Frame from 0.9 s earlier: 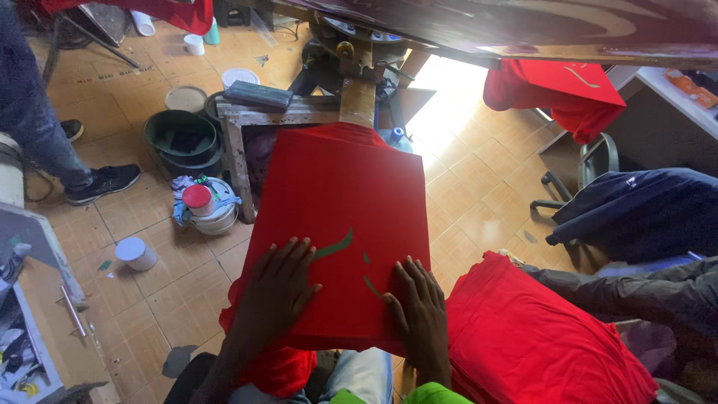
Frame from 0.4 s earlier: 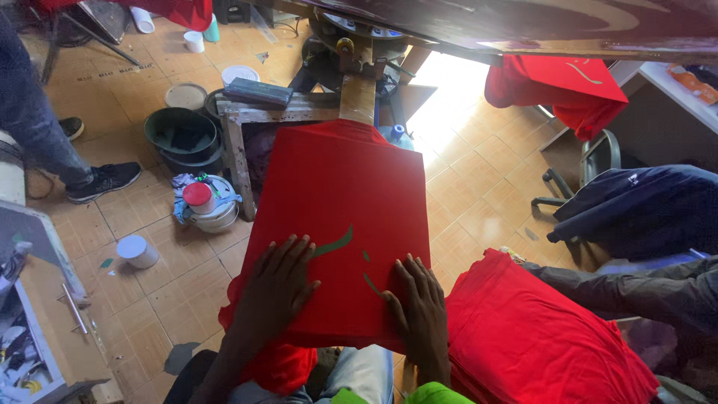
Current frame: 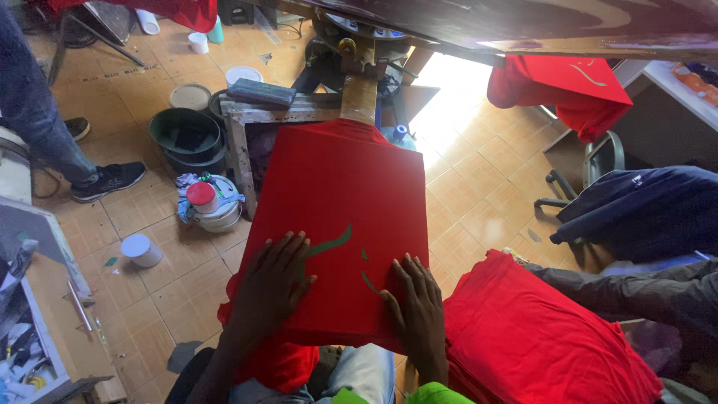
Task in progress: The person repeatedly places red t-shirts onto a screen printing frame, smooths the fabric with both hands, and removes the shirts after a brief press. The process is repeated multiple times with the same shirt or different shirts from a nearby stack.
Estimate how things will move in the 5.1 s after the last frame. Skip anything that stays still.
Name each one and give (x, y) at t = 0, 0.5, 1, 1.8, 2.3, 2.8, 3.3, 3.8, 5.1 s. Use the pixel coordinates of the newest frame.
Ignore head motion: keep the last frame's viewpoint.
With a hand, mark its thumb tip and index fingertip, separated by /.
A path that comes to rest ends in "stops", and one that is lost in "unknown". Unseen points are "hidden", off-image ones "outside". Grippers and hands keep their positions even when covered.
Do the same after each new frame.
red t-shirt with green print: (337, 233) (337, 233) (335, 229) (340, 231) (348, 232) (359, 233) (352, 234) (325, 231) hidden
red t-shirt with green print: (563, 85) (563, 85) (563, 85) (563, 85) (563, 85) (563, 85) (563, 85) (563, 85) (396, 238)
rotating screen printing carousel: (360, 53) (360, 53) (360, 53) (360, 53) (360, 53) (360, 53) (360, 53) (361, 52) (397, 59)
left hand: (311, 278)/(308, 244) (316, 284)/(313, 248) (326, 300)/(341, 264) (338, 148)/(334, 129) (315, 257)/(314, 220) (332, 315)/(331, 270) (324, 302)/(317, 265) (296, 294)/(282, 256) (377, 327)/(378, 288)
right hand: (383, 292)/(396, 261) (383, 292)/(396, 261) (364, 310)/(352, 275) (351, 163)/(355, 136) (371, 244)/(377, 211) (378, 301)/(398, 268) (391, 293)/(409, 266) (357, 319)/(375, 279) (409, 325)/(419, 297)

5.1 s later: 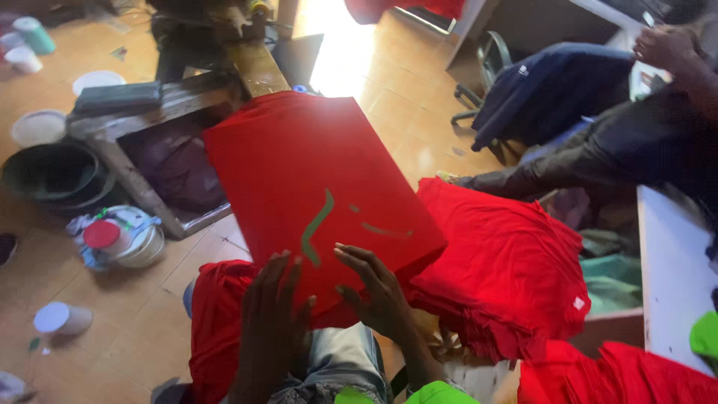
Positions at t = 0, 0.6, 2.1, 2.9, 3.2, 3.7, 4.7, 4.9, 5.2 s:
red t-shirt with green print: (320, 202) (266, 212) (254, 217) (258, 219) (255, 220) (261, 223) (253, 225) (245, 222) (243, 220)
rotating screen printing carousel: (233, 11) (198, 13) (207, 23) stops
left hand: (313, 297)/(298, 262) (281, 297)/(270, 254) (235, 284)/(202, 254) (254, 308)/(221, 267) (243, 317)/(224, 276) (217, 225)/(212, 191) (177, 221)/(161, 195) (175, 305)/(163, 268) (185, 318)/(166, 285)
right hand: (337, 284)/(336, 255) (320, 284)/(296, 246) (346, 274)/(354, 236) (338, 263)/(348, 221) (340, 267)/(350, 229) (310, 195)/(304, 167) (316, 169)/(322, 139) (337, 225)/(346, 189) (340, 247)/(345, 209)

